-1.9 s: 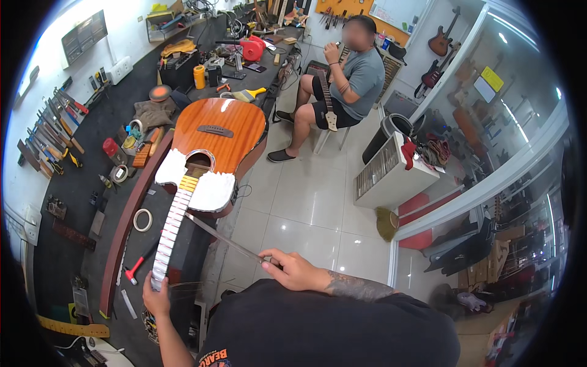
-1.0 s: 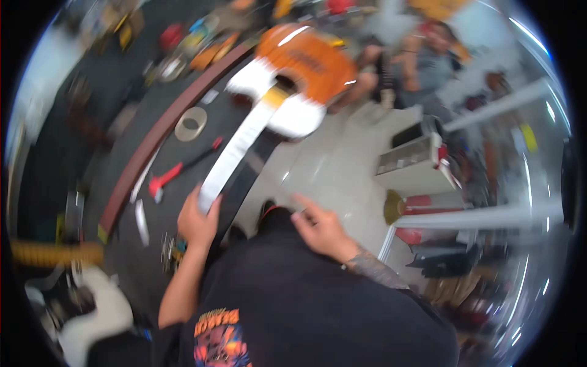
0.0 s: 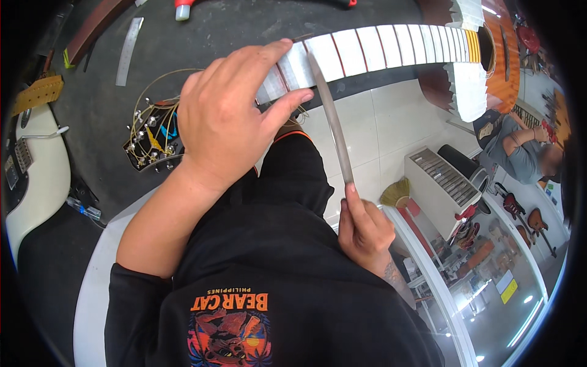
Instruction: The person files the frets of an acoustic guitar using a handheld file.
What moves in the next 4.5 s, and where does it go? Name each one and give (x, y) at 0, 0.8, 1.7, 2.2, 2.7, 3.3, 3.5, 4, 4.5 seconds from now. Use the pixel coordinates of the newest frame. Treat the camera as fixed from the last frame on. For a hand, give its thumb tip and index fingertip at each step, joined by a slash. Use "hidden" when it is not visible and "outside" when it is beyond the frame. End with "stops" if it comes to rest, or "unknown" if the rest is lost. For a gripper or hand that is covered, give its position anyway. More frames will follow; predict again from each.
long metal hand file: (336, 130) (337, 94) (353, 85) (360, 91) (363, 61) (336, 128) (333, 133) (321, 93) (324, 111)
acoustic guitar with taped fretboard: (427, 46) (395, 39) (362, 39) (362, 39) (381, 39) (410, 44) stops
right hand: (343, 201)/(348, 178) (343, 165)/(343, 135) (350, 166)/(351, 137) (353, 176)/(356, 149) (356, 135)/(361, 98) (355, 201)/(354, 181) (348, 206)/(352, 184) (342, 173)/(338, 146) (338, 191)/(345, 164)

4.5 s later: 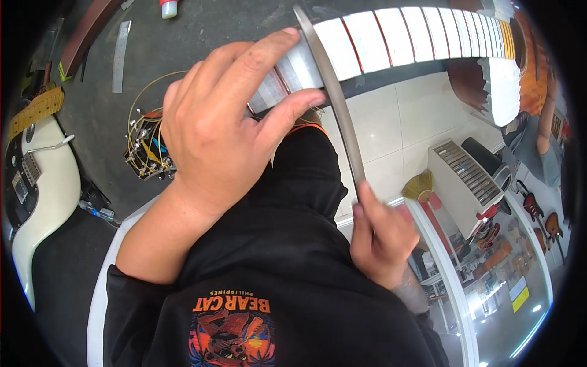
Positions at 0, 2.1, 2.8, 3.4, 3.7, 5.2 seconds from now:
long metal hand file: (341, 110) (384, 111) (355, 119) (317, 45) (352, 116) (324, 59)
acoustic guitar with taped fretboard: (440, 34) (448, 41) (453, 49) (452, 44) (446, 45) (437, 42)
left hand: (301, 97)/(277, 45) (304, 102)/(279, 29) (313, 86)/(291, 31) (301, 86)/(294, 42) stops
right hand: (356, 202)/(364, 176) (377, 194)/(390, 166) (368, 203)/(373, 181) (346, 137)/(340, 93) (360, 196)/(366, 172) (341, 147)/(345, 106)

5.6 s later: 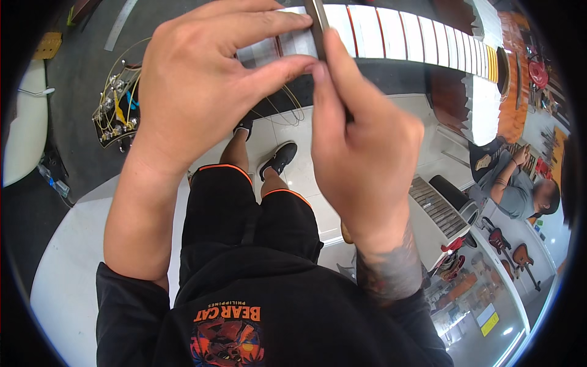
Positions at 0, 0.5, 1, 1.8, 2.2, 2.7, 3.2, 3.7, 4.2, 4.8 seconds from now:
long metal hand file: (317, 20) (351, 118) (329, 132) (328, 125) (309, 53) (309, 48) (325, 13) (336, 132) (326, 136) (328, 115)
acoustic guitar with taped fretboard: (436, 42) (439, 47) (438, 47) (436, 46) (438, 40) (440, 40) (442, 51) (440, 58) (441, 51) (434, 44)
left hand: (295, 63)/(302, 17) (296, 64)/(304, 24) (293, 63)/(302, 28) (290, 70)/(302, 34) (287, 69)/(294, 30) (286, 69)/(292, 30) (289, 64)/(296, 27) (288, 63)/(292, 28) (291, 63)/(295, 28) (290, 71)/(299, 32)
right hand: (321, 97)/(325, 49) (345, 217)/(358, 191) (328, 222)/(344, 194) (328, 209)/(339, 179) (320, 159)/(330, 111) (320, 156)/(328, 109) (328, 81)/(334, 31) (333, 223)/(350, 195) (334, 223)/(344, 196) (330, 207)/(342, 174)

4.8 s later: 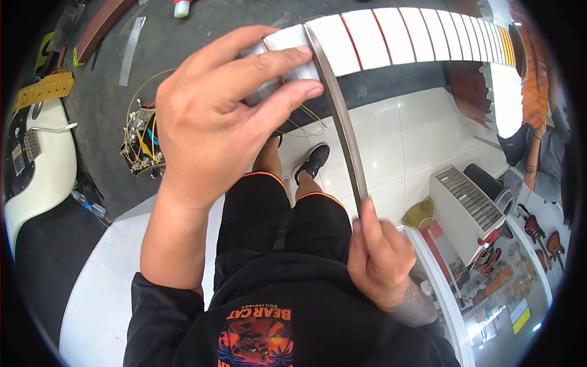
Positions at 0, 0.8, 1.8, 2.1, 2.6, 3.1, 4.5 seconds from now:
long metal hand file: (344, 127) (309, 29) (366, 172) (366, 142) (357, 140) (361, 151) (355, 130)
acoustic guitar with taped fretboard: (440, 36) (444, 30) (458, 45) (458, 45) (438, 35) (435, 39) (438, 40)
left hand: (297, 90)/(296, 50) (297, 91)/(294, 52) (207, 82)/(131, 19) (109, 161)/(93, 119) (135, 172)/(125, 125) (138, 173)/(128, 125) (139, 172)/(129, 129)
right hand: (355, 217)/(361, 186) (336, 148)/(332, 89) (372, 243)/(381, 220) (372, 231)/(379, 196) (368, 229)/(375, 203) (365, 237)/(370, 213) (358, 214)/(361, 181)

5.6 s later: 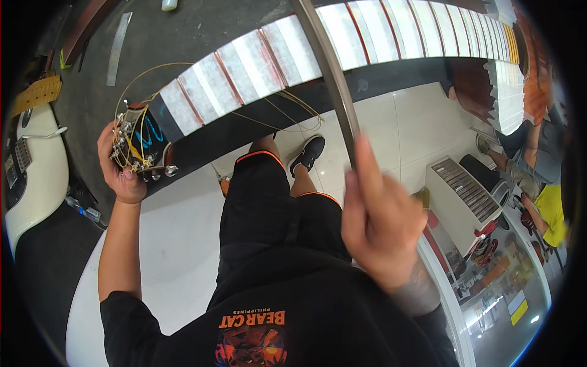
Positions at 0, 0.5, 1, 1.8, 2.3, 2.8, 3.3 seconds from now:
long metal hand file: (337, 84) (354, 143) (342, 134) (328, 68) (334, 79) (337, 94) (375, 80)
right hand: (354, 178)/(355, 132) (362, 238)/(373, 213) (358, 230)/(364, 203) (347, 181)/(351, 131) (354, 193)/(357, 150) (351, 197)/(357, 158) (365, 177)/(373, 129)

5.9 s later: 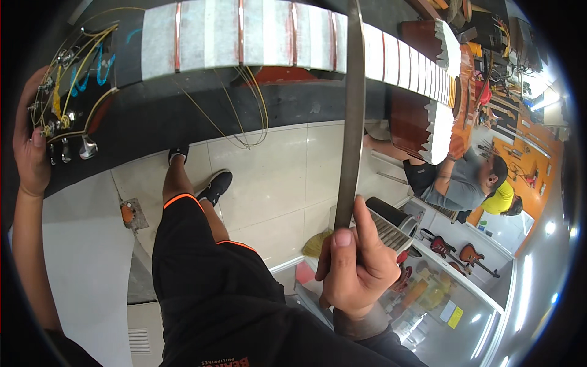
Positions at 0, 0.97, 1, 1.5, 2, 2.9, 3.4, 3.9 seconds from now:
long metal hand file: (354, 124) (312, 107) (314, 81) (306, 138) (308, 146) (301, 77) (350, 44) (328, 151)
acoustic guitar with taped fretboard: (408, 66) (395, 73) (393, 75) (394, 75) (393, 78) (387, 82) (387, 79) (393, 77)
left hand: (40, 131)/(45, 77) (30, 149)/(37, 86) (30, 151)/(36, 89) (37, 146)/(43, 86) (37, 150)/(41, 86) (39, 149)/(46, 90) (39, 146)/(46, 89) (39, 142)/(46, 88)
right hand: (337, 232)/(354, 194) (325, 221)/(335, 167) (319, 190)/(330, 128) (315, 243)/(328, 195) (317, 249)/(329, 202) (312, 190)/(321, 133) (342, 126)/(357, 67) (323, 250)/(343, 219)

